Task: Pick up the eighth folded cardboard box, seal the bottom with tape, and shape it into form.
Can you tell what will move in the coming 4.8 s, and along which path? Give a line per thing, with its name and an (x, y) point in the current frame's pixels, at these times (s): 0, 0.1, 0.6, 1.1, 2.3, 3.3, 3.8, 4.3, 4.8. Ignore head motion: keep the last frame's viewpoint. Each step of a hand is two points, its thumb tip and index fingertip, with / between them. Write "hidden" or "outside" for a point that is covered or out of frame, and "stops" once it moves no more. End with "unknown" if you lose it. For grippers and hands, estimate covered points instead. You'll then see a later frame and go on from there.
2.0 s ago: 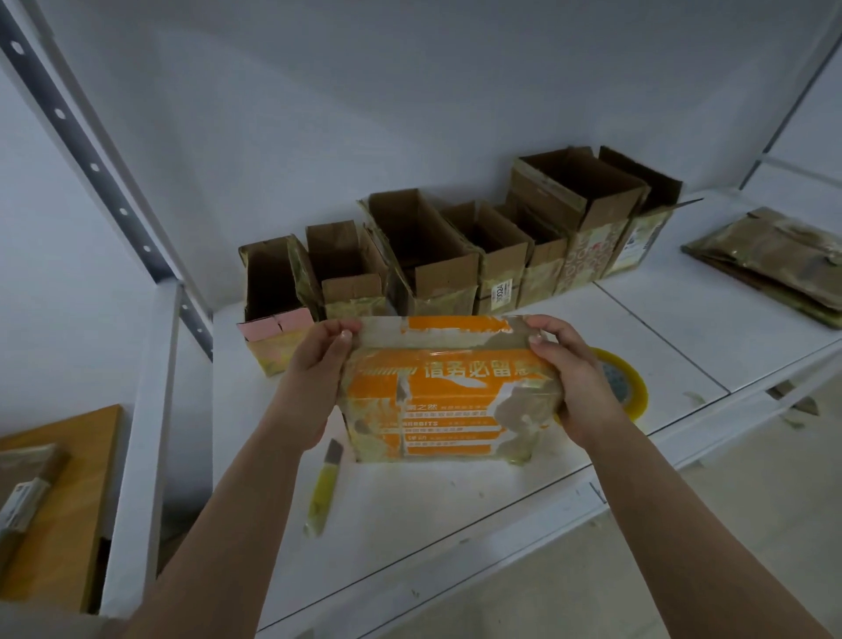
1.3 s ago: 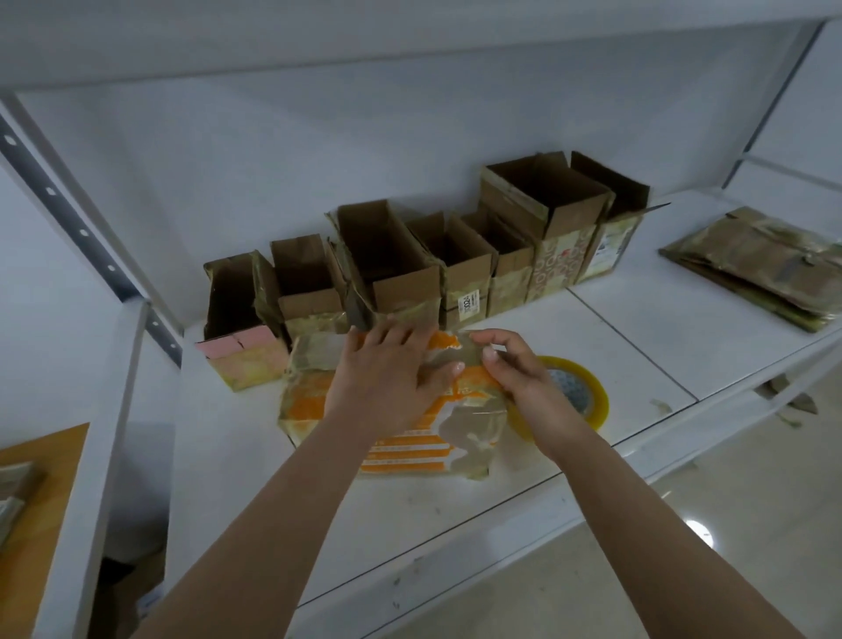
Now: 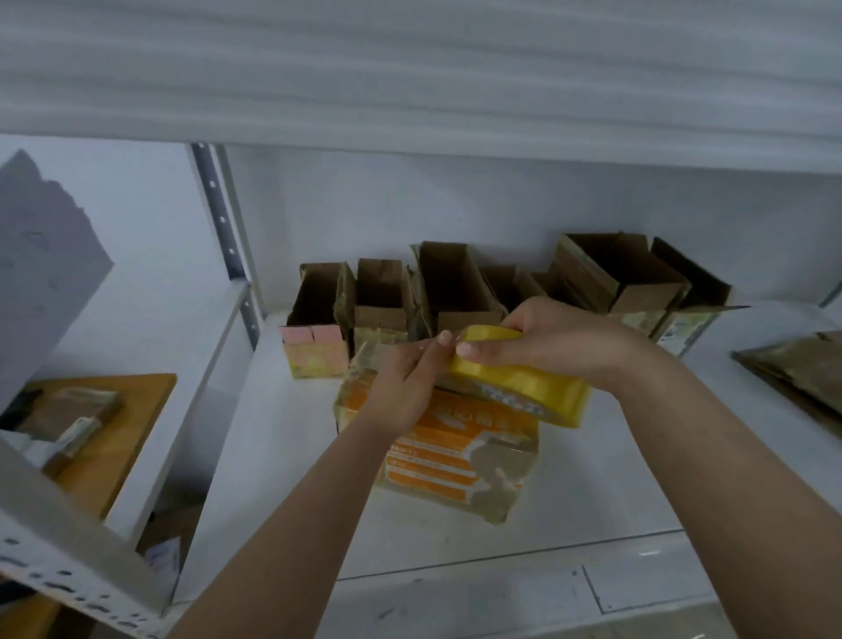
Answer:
yellow tape roll: (516, 377) (505, 372) (500, 369) (472, 356) (450, 368) (439, 353) (446, 350) (543, 376) (525, 361)
left hand: (446, 332)/(461, 375) (436, 322)/(460, 357) (384, 305)/(415, 316) (346, 326)/(368, 350) (342, 382)/(348, 388) (427, 436)/(405, 351) (423, 442)/(402, 351) (430, 435)/(402, 345) (497, 459)/(473, 370)
right hand: (451, 351)/(485, 371) (466, 374)/(478, 374) (469, 316)/(478, 348) (459, 315)/(461, 341) (393, 297)/(444, 326) (407, 287)/(434, 330) (470, 302)/(446, 322) (507, 298)/(524, 341) (565, 318)/(523, 333)

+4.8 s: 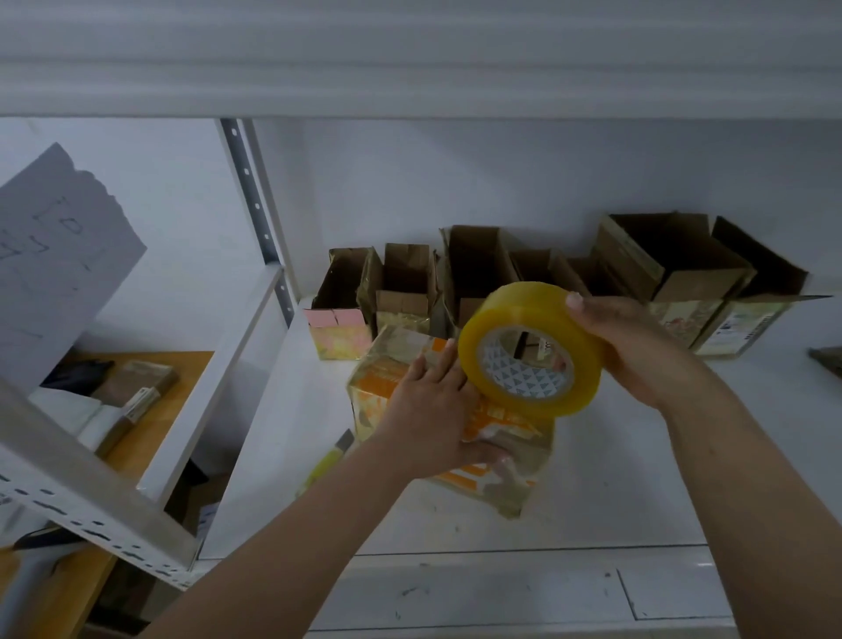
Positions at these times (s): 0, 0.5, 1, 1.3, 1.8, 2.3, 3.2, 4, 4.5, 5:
orange printed cardboard box: (451, 422) (452, 421) (455, 420) (455, 417) (445, 411) (445, 411) (435, 402) (443, 393) stops
yellow tape roll: (530, 350) (633, 384) (617, 473) (603, 465) (596, 466) (595, 473) (634, 513) (630, 519) (614, 519) (623, 522)
yellow utility knife: (325, 465) (325, 465) (331, 461) (334, 458) (338, 455) (289, 385) (566, 369) (574, 363) (579, 360) (546, 394)
left hand: (506, 452)/(490, 358) (504, 457)/(488, 349) (506, 459)/(492, 351) (504, 405)/(490, 333) (344, 456)/(323, 461) (281, 385)/(291, 395) (562, 358)/(552, 398) (561, 400)/(551, 409) (572, 367)/(547, 357) (539, 402)/(534, 356)
right hand: (572, 304)/(537, 320) (640, 308)/(624, 341) (609, 409)/(596, 439) (581, 399)/(585, 435) (580, 395)/(581, 430) (593, 406)/(579, 439) (585, 452)/(596, 454) (587, 431)/(576, 446) (578, 431)/(572, 445) (605, 431)/(595, 440)

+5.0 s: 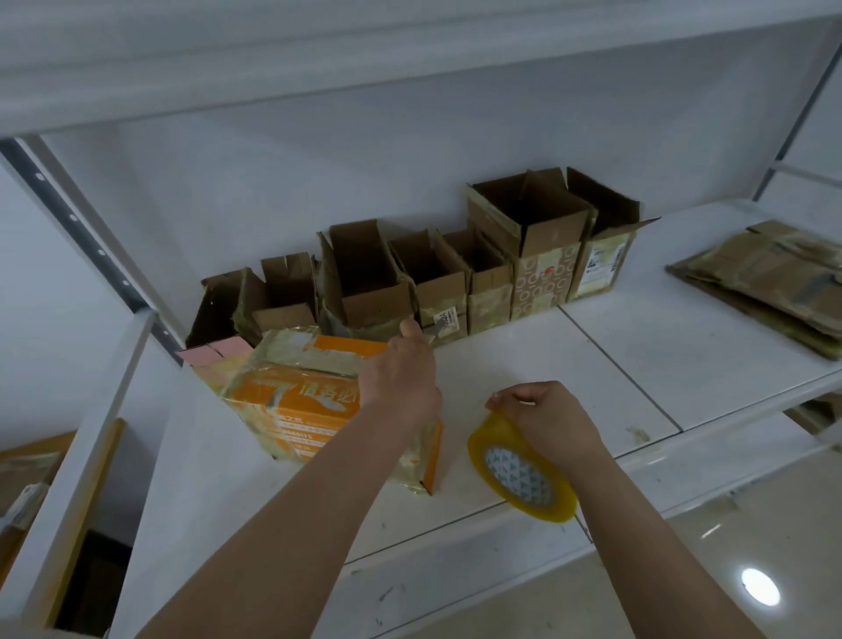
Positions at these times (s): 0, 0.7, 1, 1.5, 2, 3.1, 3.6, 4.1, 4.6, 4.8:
orange printed cardboard box: (331, 402) (329, 418) (323, 426) (323, 426) (323, 426) (323, 426) (323, 426) (333, 412) (338, 417) (347, 421)
yellow tape roll: (521, 469) (499, 474) (478, 477) (460, 501) (444, 471) (452, 489) (453, 485) (452, 492) (491, 508) (509, 515)
yellow utility knife: (404, 374) (372, 432) (353, 383) (386, 378) (282, 372) (239, 464) (221, 442) (376, 374) (376, 431) (406, 440)
left hand: (428, 381)/(413, 339) (358, 467)/(395, 416) (421, 389)/(389, 379) (425, 388)/(411, 408) (318, 364)/(314, 402) (266, 447)/(274, 482) (235, 425)/(253, 455) (380, 364)/(376, 416) (405, 400)/(376, 450) (407, 429)/(389, 460)
right hand: (491, 391)/(486, 401) (464, 398)/(457, 413) (446, 385)/(428, 402) (423, 414)/(414, 414) (457, 443)/(434, 376) (409, 439)/(430, 432) (412, 433)/(426, 428) (420, 440)/(419, 434) (442, 452)/(426, 455) (450, 445)/(449, 460)

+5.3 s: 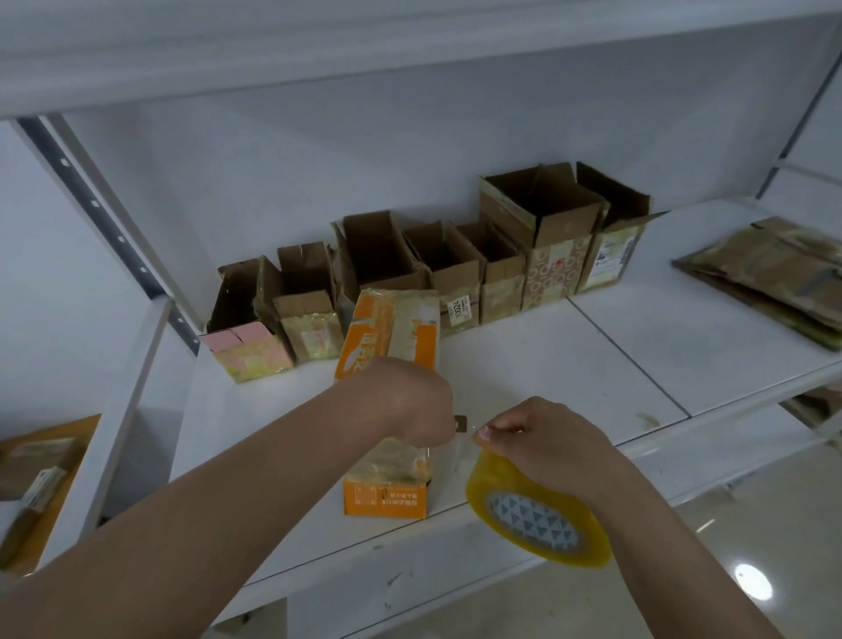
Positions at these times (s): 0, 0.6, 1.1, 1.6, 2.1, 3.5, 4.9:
orange printed cardboard box: (389, 395) (396, 402) (389, 401) (374, 399) (420, 408) (386, 437) (370, 432)
yellow tape roll: (537, 510) (528, 536) (506, 549) (527, 514) (558, 479) (564, 472) (506, 495)
yellow utility knife: (457, 423) (425, 368) (425, 373) (375, 372) (417, 376) (380, 461) (419, 409)
left hand: (444, 408)/(417, 430) (427, 376)/(415, 396) (434, 400)/(405, 381) (401, 449)/(357, 374) (422, 402)/(418, 356) (396, 495)/(433, 430) (493, 437)/(446, 399)
right hand: (479, 423)/(470, 439) (474, 455)/(467, 464) (471, 471)/(464, 485) (477, 438)/(473, 444) (525, 401)/(515, 417) (534, 390)/(519, 398) (455, 414)/(433, 413)

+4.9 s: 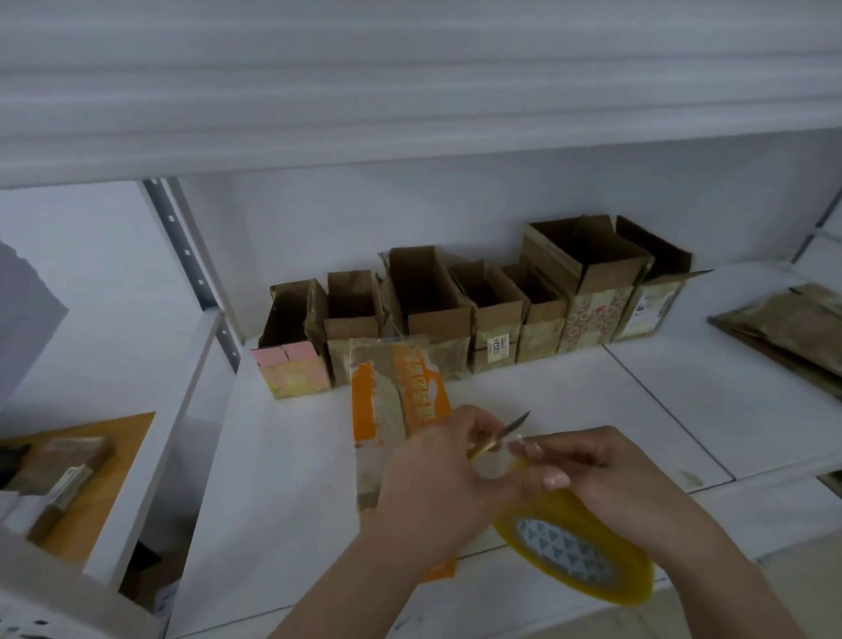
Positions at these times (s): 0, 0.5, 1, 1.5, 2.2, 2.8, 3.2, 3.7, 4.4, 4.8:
orange printed cardboard box: (399, 435) (399, 435) (399, 435) (399, 435) (399, 435) (399, 435) (428, 459) (402, 456) (398, 487) (408, 488)
yellow tape roll: (572, 540) (578, 540) (621, 526) (608, 503) (565, 508) (557, 512) (563, 518) (533, 511) (527, 520) (557, 531)
yellow utility knife: (489, 443) (482, 432) (389, 429) (338, 445) (285, 491) (309, 510) (340, 522) (349, 389) (399, 439) (422, 442)
left hand: (573, 479)/(510, 436) (518, 437)/(496, 458) (434, 429)/(419, 459) (386, 436)/(388, 471) (344, 471)/(345, 514) (355, 491)/(355, 525) (380, 494)/(381, 537) (352, 394)/(377, 427) (400, 440)/(403, 489) (432, 438)/(422, 488)
right hand: (518, 452)/(498, 448) (559, 498)/(540, 426) (642, 484)/(572, 432) (557, 450)/(561, 434) (537, 472)/(525, 438) (532, 474)/(522, 444) (536, 483)/(527, 453) (485, 465)/(495, 441) (485, 481)/(487, 459) (502, 492)/(505, 476)

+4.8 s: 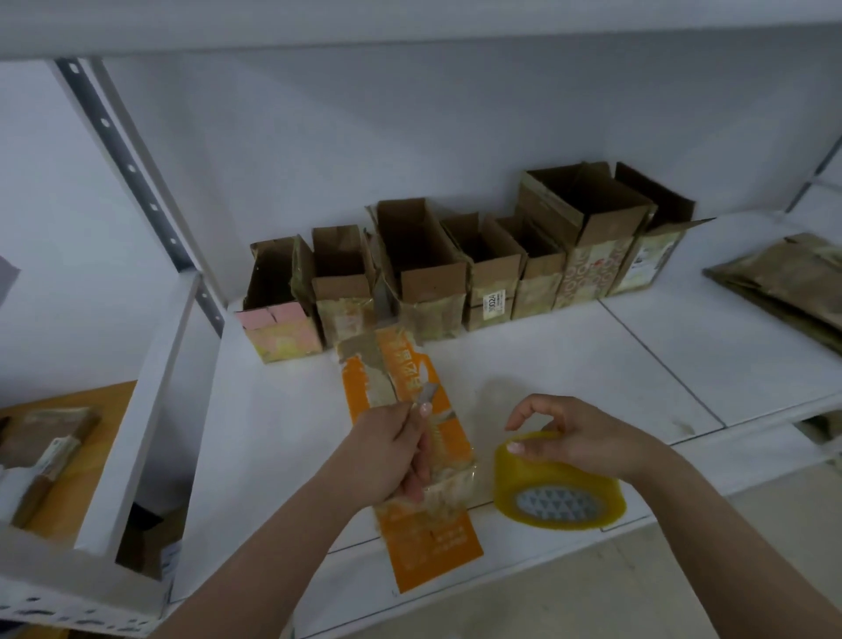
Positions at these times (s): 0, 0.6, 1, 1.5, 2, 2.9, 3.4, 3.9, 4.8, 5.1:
orange printed cardboard box: (408, 448) (415, 445) (419, 446) (426, 438) (422, 442) (424, 446) (421, 443) (421, 443) (421, 443) (415, 439)
yellow tape roll: (559, 484) (558, 496) (614, 500) (634, 515) (602, 538) (640, 545) (616, 496) (544, 421) (600, 396) (600, 396)
yellow utility knife: (421, 402) (468, 406) (484, 427) (529, 446) (505, 444) (509, 430) (493, 404) (469, 392) (405, 380) (352, 349)
left hand: (431, 398)/(423, 448) (471, 406)/(470, 452) (490, 429)/(477, 471) (538, 439)/(494, 470) (508, 438)/(478, 483) (513, 432)/(506, 467) (545, 393)/(520, 402) (519, 407)/(505, 421) (418, 370)/(452, 381) (358, 351)/(383, 349)
right hand: (504, 448)/(505, 432) (529, 475)/(507, 453) (539, 447)/(526, 446) (560, 432)/(552, 448) (548, 450)/(539, 471) (594, 447)/(576, 458) (580, 404)/(558, 419) (537, 381)/(523, 378) (535, 381)/(540, 366) (447, 433)/(439, 423)

